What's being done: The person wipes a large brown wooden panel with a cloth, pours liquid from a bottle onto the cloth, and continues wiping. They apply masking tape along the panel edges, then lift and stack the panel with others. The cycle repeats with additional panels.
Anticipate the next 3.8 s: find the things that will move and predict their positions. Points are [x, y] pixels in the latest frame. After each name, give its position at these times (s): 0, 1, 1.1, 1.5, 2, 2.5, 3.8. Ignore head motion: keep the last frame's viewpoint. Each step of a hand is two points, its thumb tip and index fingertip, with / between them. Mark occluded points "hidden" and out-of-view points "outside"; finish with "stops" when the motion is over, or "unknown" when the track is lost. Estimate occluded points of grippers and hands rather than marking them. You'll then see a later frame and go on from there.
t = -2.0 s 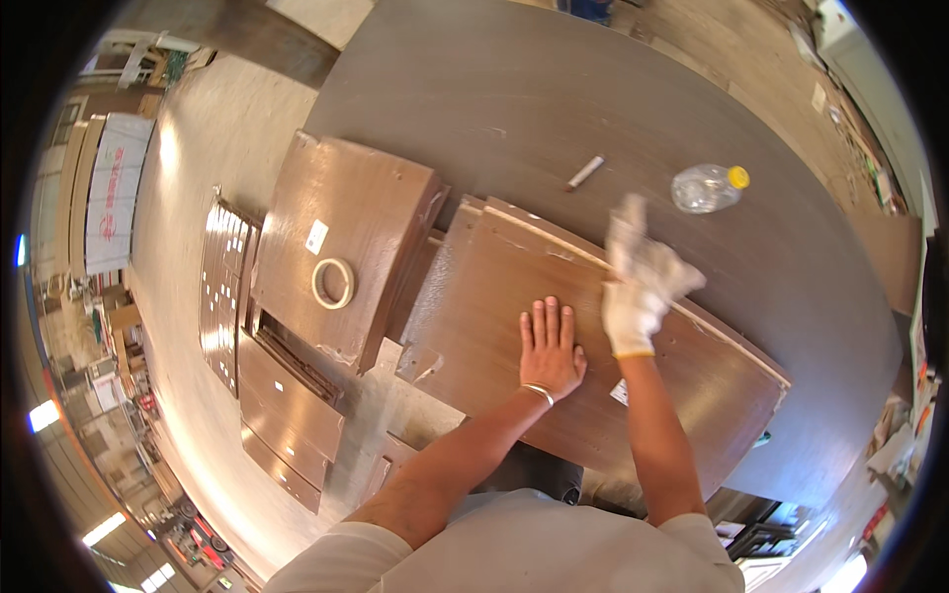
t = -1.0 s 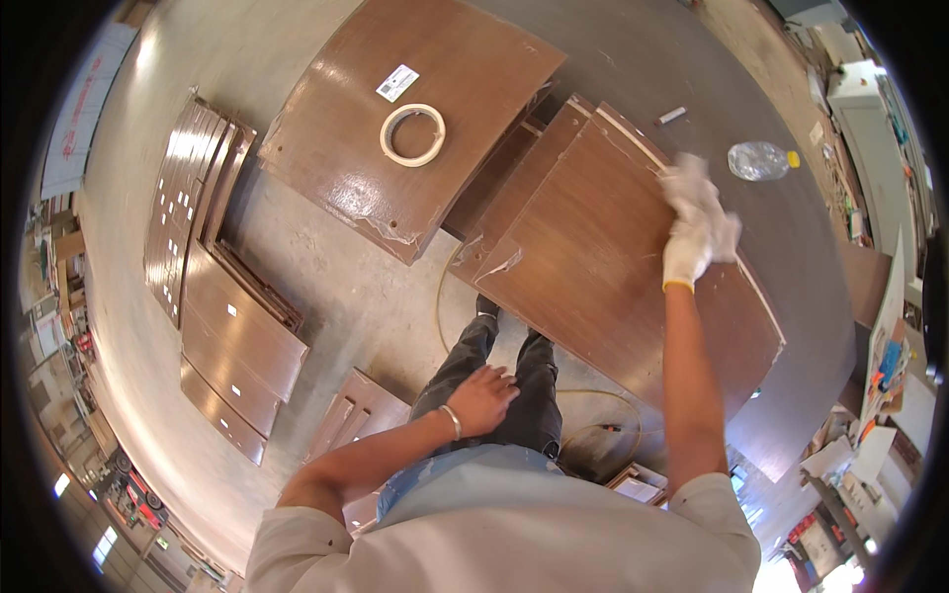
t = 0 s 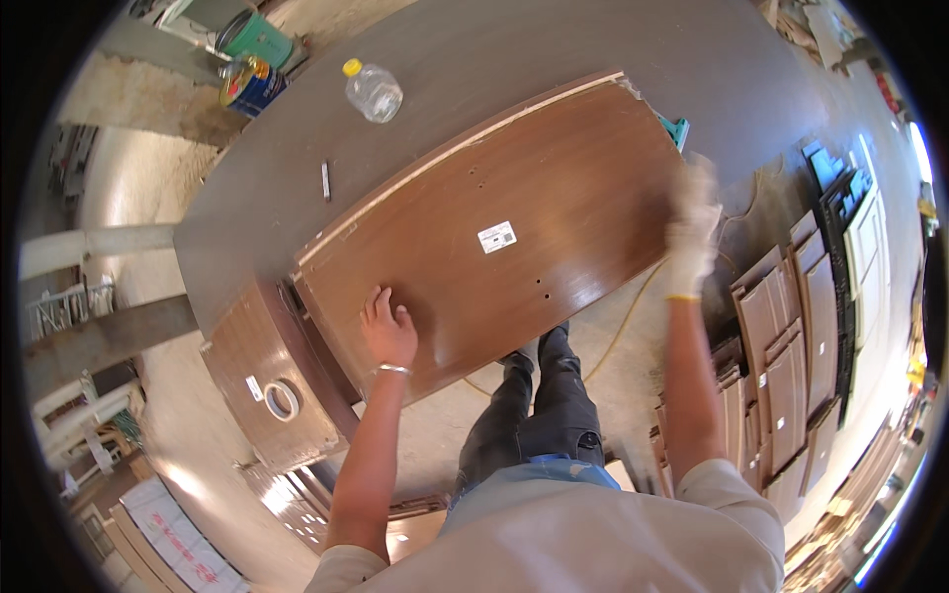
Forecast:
white wiping cloth: [694, 193] [679, 205] [582, 244] [589, 115] [575, 266] [655, 221] [474, 252]
left hand: [397, 307]/[387, 289] [392, 288]/[362, 281] [397, 273]/[366, 266] [495, 234]/[469, 204] [489, 236]/[468, 204] [492, 219]/[471, 194] [489, 335]/[450, 318]
right hand: [671, 226]/[672, 230] [643, 224]/[642, 220] [604, 254]/[605, 243] [582, 125]/[580, 104] [574, 298]/[570, 292] [621, 254]/[618, 245] [503, 240]/[479, 238]

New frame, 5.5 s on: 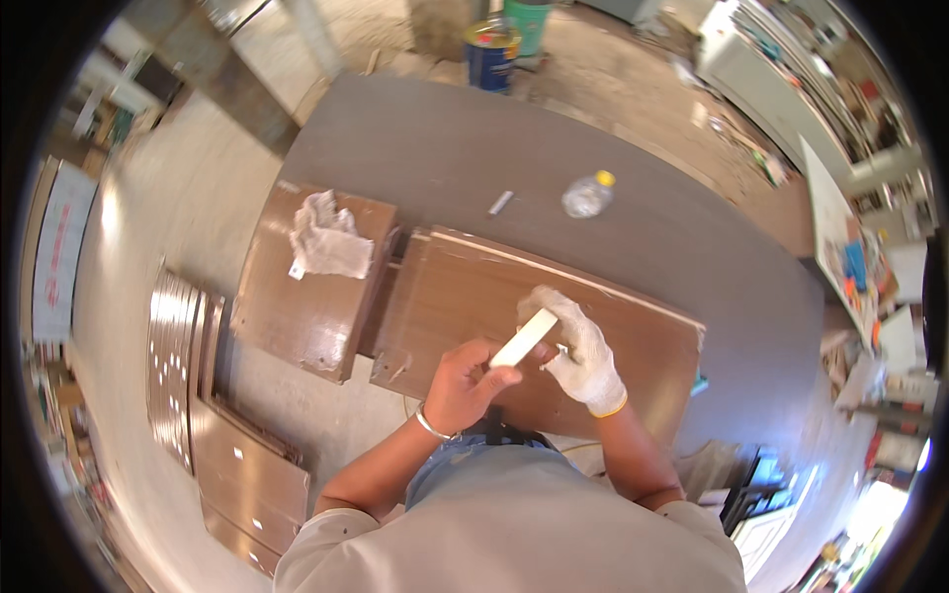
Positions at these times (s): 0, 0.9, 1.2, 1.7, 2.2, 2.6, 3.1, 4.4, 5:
masking tape roll: [523, 339] [680, 529] [637, 513] [571, 496] [602, 485] [596, 490] [588, 480] [529, 463] [515, 453]
left hand: [520, 376]/[514, 361] [630, 533]/[644, 530] [597, 510]/[609, 501] [564, 475]/[585, 467] [569, 476]/[580, 456] [565, 472]/[589, 465] [559, 470]/[568, 475] [516, 456]/[518, 462] [504, 451]/[506, 454]
right hand: [553, 341]/[543, 293] [660, 557]/[665, 525] [623, 548]/[633, 502] [562, 504]/[568, 477] [583, 501]/[590, 475] [583, 492]/[579, 473] [565, 486]/[564, 472] [527, 459]/[524, 457] [517, 453]/[513, 452]

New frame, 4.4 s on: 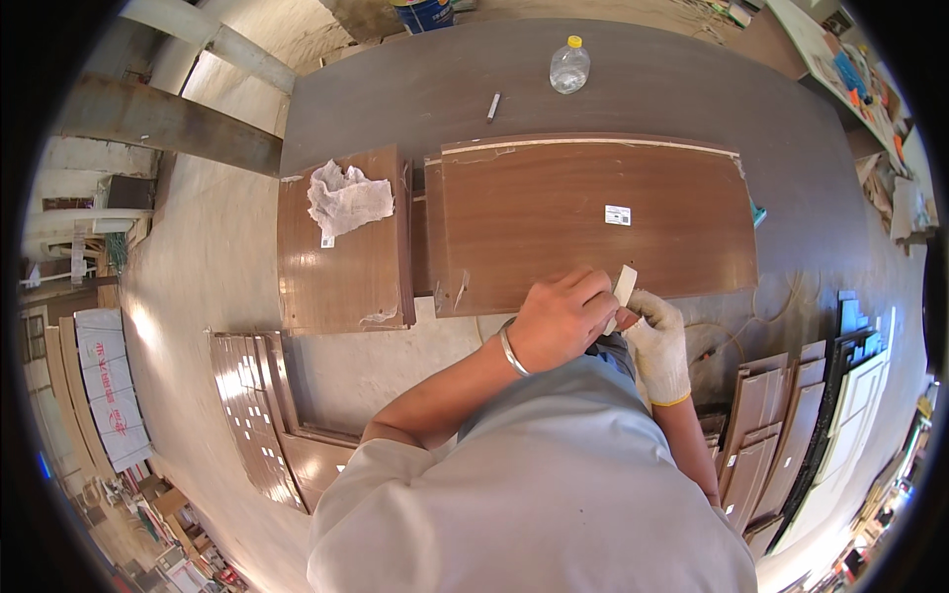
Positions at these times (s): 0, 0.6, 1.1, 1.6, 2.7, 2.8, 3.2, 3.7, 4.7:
masking tape roll: [621, 294] [604, 295] [622, 293] [653, 284] [632, 295] [625, 291] [627, 268] [597, 257] [607, 251]
piece of masking tape: hidden hidden hidden hidden [758, 274] [749, 255] [501, 133] [470, 127] [472, 123]
left hand: [606, 307]/[610, 309] [591, 309]/[595, 309] [618, 306]/[625, 304] [640, 294]/[640, 291] [627, 293]/[626, 291] [618, 282]/[615, 278] [480, 174]/[475, 175] [462, 165]/[453, 170] [465, 164]/[458, 170]
right hand: [620, 310]/[616, 313] [607, 311]/[602, 315] [637, 281]/[620, 282] [666, 283]/[651, 293] [645, 299]/[631, 301] [637, 288]/[625, 292] [643, 258]/[627, 262] [611, 249]/[599, 255] [620, 245]/[609, 251]

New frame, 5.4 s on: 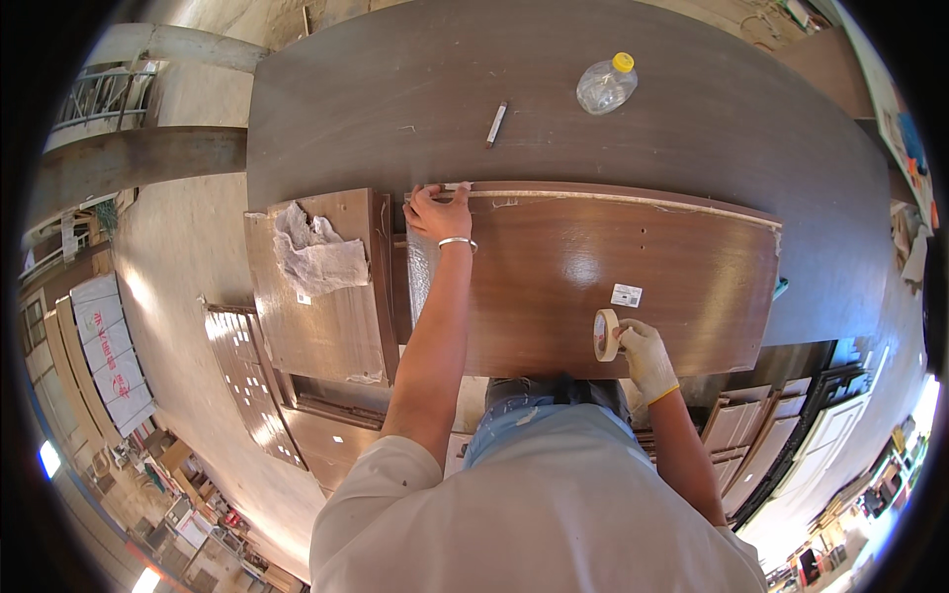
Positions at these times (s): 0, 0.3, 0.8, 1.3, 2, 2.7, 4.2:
masking tape roll: [605, 335] [604, 337] [608, 337] [608, 341] [623, 388] [694, 441] [708, 501]
piece of masking tape: [458, 187] [457, 187] [460, 187] [460, 186] [456, 183] [554, 319] [554, 319]
left hand: [465, 187]/[437, 189] [470, 186]/[439, 188] [449, 186]/[436, 192] [446, 183]/[430, 192] [466, 175]/[415, 168] [679, 454]/[692, 443] [680, 509]/[698, 510]
right hand: [622, 332]/[609, 333] [620, 333]/[606, 333] [621, 336]/[609, 332] [625, 340]/[613, 336] [637, 388]/[625, 382] [680, 463]/[693, 440] [683, 509]/[695, 516]

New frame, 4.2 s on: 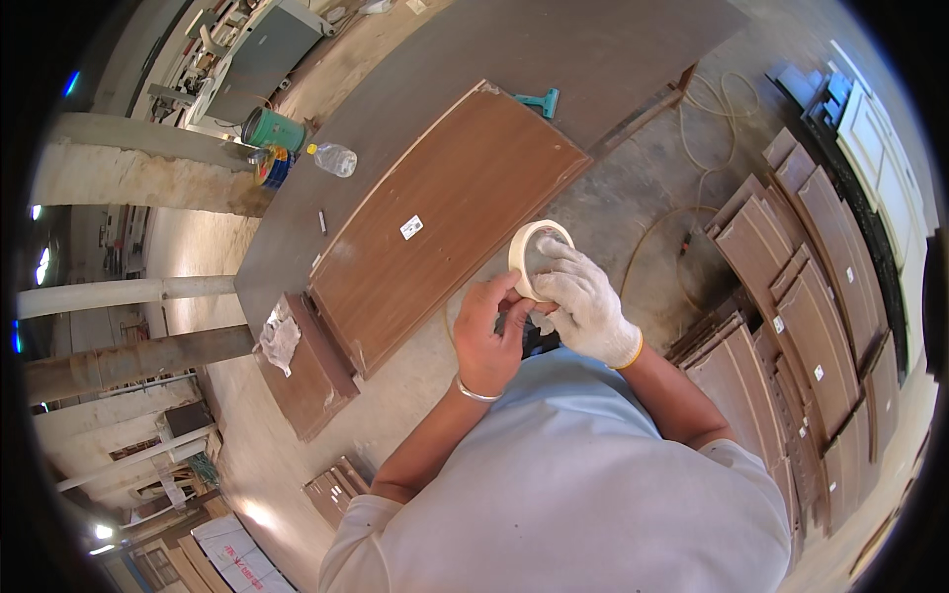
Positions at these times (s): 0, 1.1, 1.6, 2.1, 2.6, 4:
masking tape roll: [541, 261] [519, 284] [537, 252] [536, 246] [553, 234] [537, 225]
left hand: [526, 301]/[515, 274] [518, 324]/[503, 302] [513, 294]/[504, 285] [515, 287]/[502, 271] [522, 260]/[519, 254] [521, 216]/[513, 209]
right hand: [547, 303]/[540, 287] [533, 333]/[529, 310] [540, 300]/[529, 286] [533, 290]/[526, 276] [553, 276]/[542, 258] [524, 245]/[531, 229]

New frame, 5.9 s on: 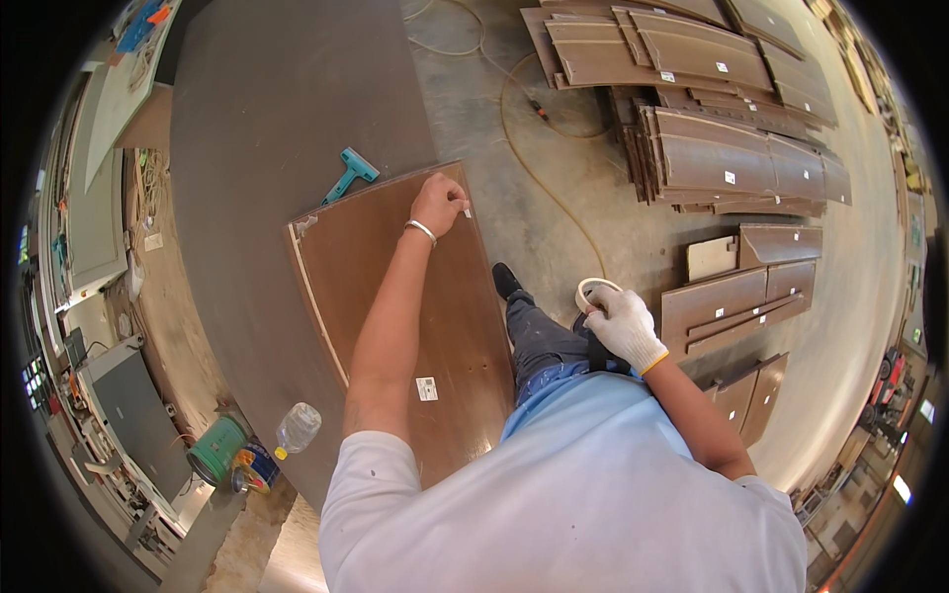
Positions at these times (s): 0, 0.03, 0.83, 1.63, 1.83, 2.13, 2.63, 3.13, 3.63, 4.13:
masking tape roll: [599, 296] [600, 297] [603, 291] [599, 288] [598, 287] [600, 286] [603, 282] [601, 277] [594, 272] [569, 256]
left hand: [464, 203]/[459, 201] [465, 203]/[459, 201] [463, 203]/[457, 200] [465, 201]/[462, 201] [465, 201]/[461, 201] [463, 198]/[456, 196] [462, 200]/[446, 194] [468, 208]/[440, 189] [469, 180]/[444, 176] [472, 200]/[442, 196]
right hand: [591, 309]/[590, 308] [592, 309]/[591, 307] [596, 302]/[595, 299] [592, 298]/[592, 296] [592, 298]/[591, 295] [592, 295]/[589, 292] [597, 293]/[594, 291] [597, 286]/[594, 282] [593, 286]/[592, 275] [576, 267]/[571, 259]

